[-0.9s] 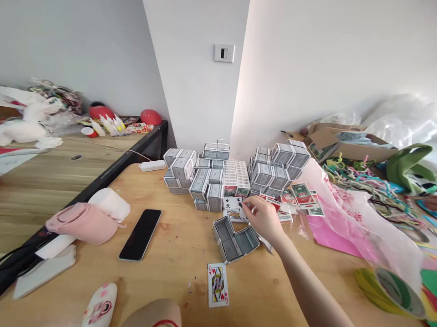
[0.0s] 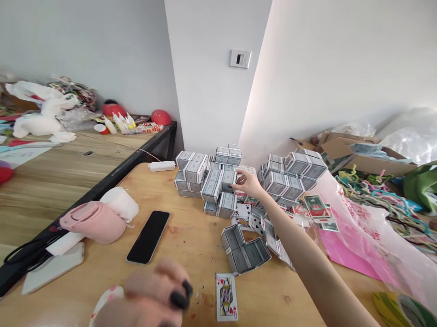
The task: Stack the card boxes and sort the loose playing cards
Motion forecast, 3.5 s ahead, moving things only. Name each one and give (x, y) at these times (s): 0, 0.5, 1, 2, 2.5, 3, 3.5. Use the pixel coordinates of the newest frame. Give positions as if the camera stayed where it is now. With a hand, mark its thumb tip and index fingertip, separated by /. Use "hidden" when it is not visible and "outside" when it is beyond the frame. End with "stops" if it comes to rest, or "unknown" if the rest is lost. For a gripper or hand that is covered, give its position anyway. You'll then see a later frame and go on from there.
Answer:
L-shaped grey playing-card box: (219, 181) (235, 165) (253, 153) (234, 148) (221, 156) (221, 159) (224, 166)
L-shaped grey playing-card box: (222, 204) (222, 195) (234, 186) (226, 180) stops
right hand: (233, 186)/(235, 174) (253, 172)/(253, 170) (270, 168)/(268, 168) (247, 157)/(253, 148) (234, 159)/(236, 148) (234, 161)/(235, 149) (240, 157)/(241, 153)

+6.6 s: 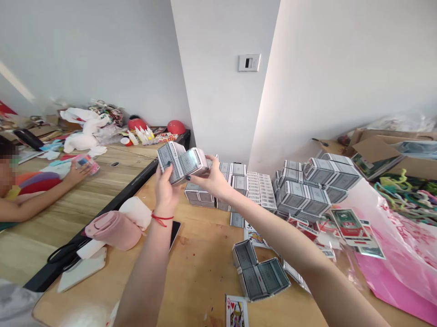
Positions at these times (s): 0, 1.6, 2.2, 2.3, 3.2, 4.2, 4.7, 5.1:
L-shaped grey playing-card box: (182, 163) (199, 173) stops
open heart-shaped playing-card box: (259, 273) (259, 273) (260, 274) (257, 272) (248, 261) (252, 275) (255, 245) (247, 253)
flat lid of taped playing cards: (295, 274) (293, 258) (307, 277) (304, 274) (305, 276) (295, 297) (312, 282) (259, 257)
right hand: (192, 176)/(206, 158) (299, 272)/(293, 269) (307, 286)/(312, 274) (305, 283)/(312, 271) (325, 284)/(322, 290) outside/(278, 298) (299, 298)/(293, 261) (248, 281)/(246, 240)

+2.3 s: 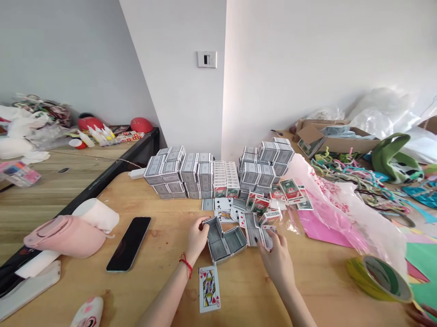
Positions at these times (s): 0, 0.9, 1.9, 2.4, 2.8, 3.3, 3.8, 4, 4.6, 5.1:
open heart-shaped playing-card box: (223, 241) (215, 234) (217, 242) (220, 219) (214, 228) (211, 226) stops
flat lid of taped playing cards: (259, 233) (255, 230) (253, 251) (256, 231) (216, 222) (212, 220) (212, 218) (212, 218) (214, 214) (215, 211)
left hand: (207, 224)/(210, 219) (195, 222)/(202, 216) (202, 220)/(208, 224) (204, 219)/(207, 214) (217, 239)/(210, 220) stops
right hand: (260, 240)/(266, 230) (269, 232)/(269, 238) (262, 281)/(242, 258) (250, 247)/(248, 222) (211, 245)/(210, 215) (208, 246)/(205, 215) (207, 243)/(202, 213) (208, 244)/(202, 213) (209, 240)/(200, 216) (209, 244)/(198, 219)

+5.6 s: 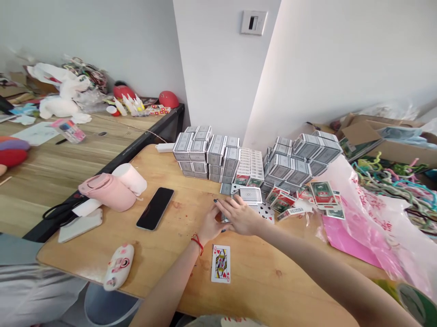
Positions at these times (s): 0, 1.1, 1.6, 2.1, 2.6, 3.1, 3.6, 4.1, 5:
open heart-shaped playing-card box: (234, 211) (241, 212) (241, 211) (242, 211) stops
flat lid of taped playing cards: (244, 199) (242, 205) (242, 203) (244, 203) (244, 204) (244, 204) (243, 205) (244, 205) (246, 208)
left hand: (231, 222)/(228, 205) (227, 212)/(227, 202) (227, 210)/(226, 202) (227, 210)/(227, 202) (228, 211)/(227, 202) (229, 210)/(229, 204) (228, 210)/(228, 204) (230, 210)/(229, 204) (229, 214)/(225, 206)
right hand: (222, 231)/(216, 204) (254, 217)/(256, 206) (252, 220)/(255, 209) (255, 220)/(256, 211) (256, 221)/(257, 215) (257, 221)/(256, 223) (258, 218)/(261, 228) (257, 218)/(258, 226) (257, 222)/(255, 223)

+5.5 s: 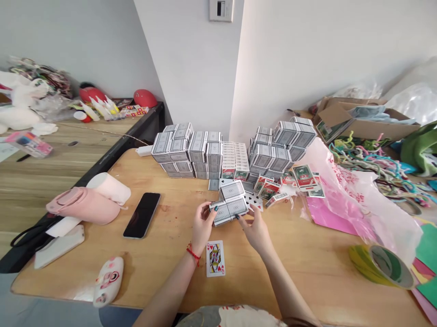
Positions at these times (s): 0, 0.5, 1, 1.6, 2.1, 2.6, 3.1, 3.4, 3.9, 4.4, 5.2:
open heart-shaped playing-card box: (230, 206) (236, 207) (238, 207) (239, 208) (238, 208) (238, 208) (238, 207) (239, 205) (239, 204) (239, 204) (234, 206)
flat lid of taped playing cards: (231, 202) (242, 202) (248, 205) (249, 206) (248, 206) (246, 205) (244, 204) (246, 202) (245, 201) (245, 202) (239, 204)
left hand: (215, 210)/(212, 204) (234, 240)/(230, 219) (238, 238)/(236, 214) (237, 237)/(235, 214) (237, 237)/(235, 213) (237, 237)/(236, 214) (237, 236)/(236, 214) (234, 230)/(235, 212) (232, 229)/(235, 211) (230, 229)/(235, 212) (228, 219)/(223, 208)

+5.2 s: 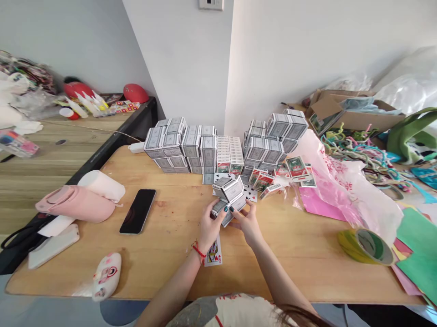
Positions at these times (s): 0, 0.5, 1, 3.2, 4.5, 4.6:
open heart-shaped playing-card box: (229, 198) (232, 199) (232, 199) (225, 214) stops
flat lid of taped playing cards: (234, 196) (238, 202) (239, 202) (229, 220) stops
left hand: (223, 211)/(219, 201) (232, 215)/(218, 193) (237, 216)/(231, 199) (216, 204)/(222, 197) (212, 198)/(223, 195) (212, 199)/(223, 195)
right hand: (234, 209)/(244, 201) (239, 215)/(233, 208) (242, 215)/(237, 209) (233, 207)/(233, 192) stops

